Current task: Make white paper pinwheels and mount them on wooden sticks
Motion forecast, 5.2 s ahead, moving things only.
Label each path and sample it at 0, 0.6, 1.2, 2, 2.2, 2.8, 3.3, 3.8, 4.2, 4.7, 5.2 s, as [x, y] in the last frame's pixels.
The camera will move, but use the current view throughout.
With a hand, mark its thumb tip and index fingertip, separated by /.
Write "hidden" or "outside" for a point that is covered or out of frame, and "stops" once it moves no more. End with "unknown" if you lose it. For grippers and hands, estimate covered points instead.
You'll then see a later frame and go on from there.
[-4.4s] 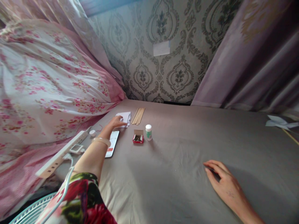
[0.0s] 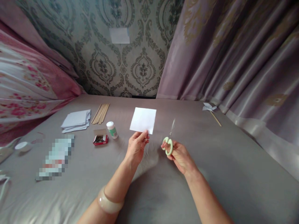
white square sheet of paper: [143, 120] [143, 121] [146, 123] [146, 123] [147, 123] [146, 121] [145, 122] [146, 119] [148, 119] [151, 120] [150, 120]
scissors with pale green handles: [170, 137] [157, 152] [156, 152] [156, 151] [156, 151] [157, 151] [157, 150] [157, 150] [158, 150] [159, 148] [159, 149]
left hand: [149, 131]/[146, 134] [147, 132]/[144, 134] [150, 133]/[149, 132] [149, 132]/[148, 133] [150, 133]/[148, 132] [149, 132]/[148, 132] [149, 132]/[148, 130] [149, 132]/[147, 128] [151, 133]/[149, 129] [154, 134]/[152, 131] [153, 134]/[152, 130]
right hand: [163, 143]/[165, 146] [150, 157]/[158, 164] [151, 157]/[159, 163] [154, 156]/[157, 164] [154, 157]/[159, 164] [150, 159]/[161, 163] [149, 158]/[160, 163] [150, 156]/[161, 162] [150, 157]/[161, 162] [151, 155]/[162, 160] [152, 154]/[162, 161]

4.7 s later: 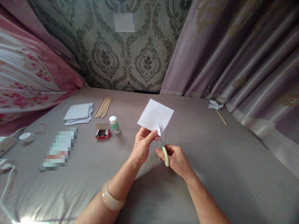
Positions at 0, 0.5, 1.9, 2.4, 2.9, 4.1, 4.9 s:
white square sheet of paper: [156, 116] [155, 116] [146, 118] [167, 131] [167, 127] [150, 115] [151, 116]
scissors with pale green handles: [163, 146] [163, 146] [179, 137] [189, 133] [186, 135] [162, 149] [162, 147]
left hand: [158, 131]/[156, 127] [158, 131]/[156, 127] [148, 128]/[145, 128] [160, 139]/[162, 137] [157, 130]/[157, 130] [155, 129]/[151, 129] [155, 130]/[153, 130]
right hand: [155, 152]/[165, 158] [156, 151]/[166, 158] [169, 138]/[170, 144] [179, 135]/[183, 141] [175, 137]/[180, 143] [155, 152]/[162, 159] [155, 152]/[164, 159]

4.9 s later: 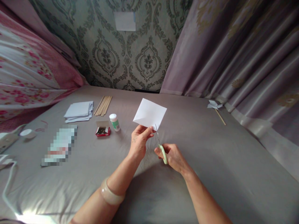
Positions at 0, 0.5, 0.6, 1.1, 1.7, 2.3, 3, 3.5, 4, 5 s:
white square sheet of paper: [150, 114] [150, 115] [150, 114] [150, 114] [150, 114] [153, 116] [153, 115] [153, 115] [158, 123] [169, 124]
scissors with pale green handles: [161, 145] [160, 144] [160, 144] [160, 144] [161, 143] [162, 143] [162, 143] [161, 143] [185, 132] [188, 136]
left hand: [155, 127]/[152, 128] [154, 127]/[152, 127] [154, 128]/[152, 127] [154, 127]/[152, 127] [154, 127]/[152, 126] [157, 129]/[155, 129] [157, 129]/[155, 129] [157, 130]/[155, 128] [149, 129]/[149, 130] [170, 139]/[166, 140]
right hand: [154, 149]/[162, 156] [153, 151]/[163, 156] [153, 151]/[163, 156] [153, 151]/[164, 156] [153, 149]/[164, 156] [154, 148]/[164, 155] [155, 148]/[165, 155] [155, 149]/[164, 155] [176, 132]/[175, 137] [175, 134]/[176, 138]

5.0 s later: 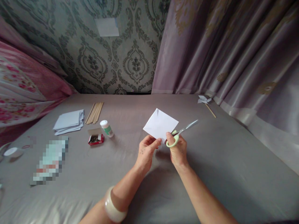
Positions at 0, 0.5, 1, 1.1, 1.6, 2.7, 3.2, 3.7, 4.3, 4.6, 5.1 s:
white square sheet of paper: [161, 124] [149, 120] [140, 117] [140, 118] [140, 117] [140, 116] [141, 116] [145, 118] [144, 120] [145, 120] [141, 118]
scissors with pale green handles: [179, 133] [170, 134] [155, 148] [155, 147] [154, 146] [155, 145] [155, 145] [157, 144] [157, 144] [156, 143] [162, 142]
left hand: [162, 139]/[160, 140] [151, 133]/[148, 134] [143, 129]/[141, 129] [144, 129]/[141, 129] [144, 128]/[142, 129] [144, 129]/[142, 128] [145, 129]/[143, 128] [149, 131]/[146, 131] [149, 131]/[147, 130] [149, 130]/[146, 130] [140, 128]/[140, 129]
right hand: [167, 133]/[169, 137] [161, 134]/[164, 143] [147, 156]/[158, 159] [147, 155]/[159, 158] [147, 154]/[159, 158] [148, 152]/[160, 157] [149, 151]/[160, 156] [149, 150]/[160, 155] [150, 149]/[161, 155] [150, 149]/[161, 154] [154, 144]/[159, 148]

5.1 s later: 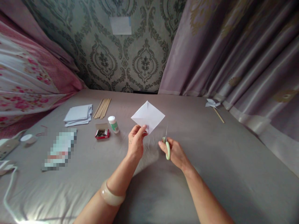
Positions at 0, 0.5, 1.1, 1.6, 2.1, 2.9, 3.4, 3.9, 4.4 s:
white square sheet of paper: [148, 116] [161, 130] [165, 126] [164, 125] [147, 114] stops
scissors with pale green handles: [167, 142] [185, 131] [186, 133] [184, 134] [160, 147] [159, 146] stops
left hand: [147, 127]/[146, 127] [153, 135]/[153, 135] [156, 130]/[156, 131] [163, 136]/[161, 138] [150, 127]/[147, 129] stops
right hand: [159, 143]/[163, 148] [174, 133]/[175, 137] [174, 133]/[175, 136] [172, 134]/[173, 137] [153, 150]/[161, 156] [152, 150]/[162, 157] stops

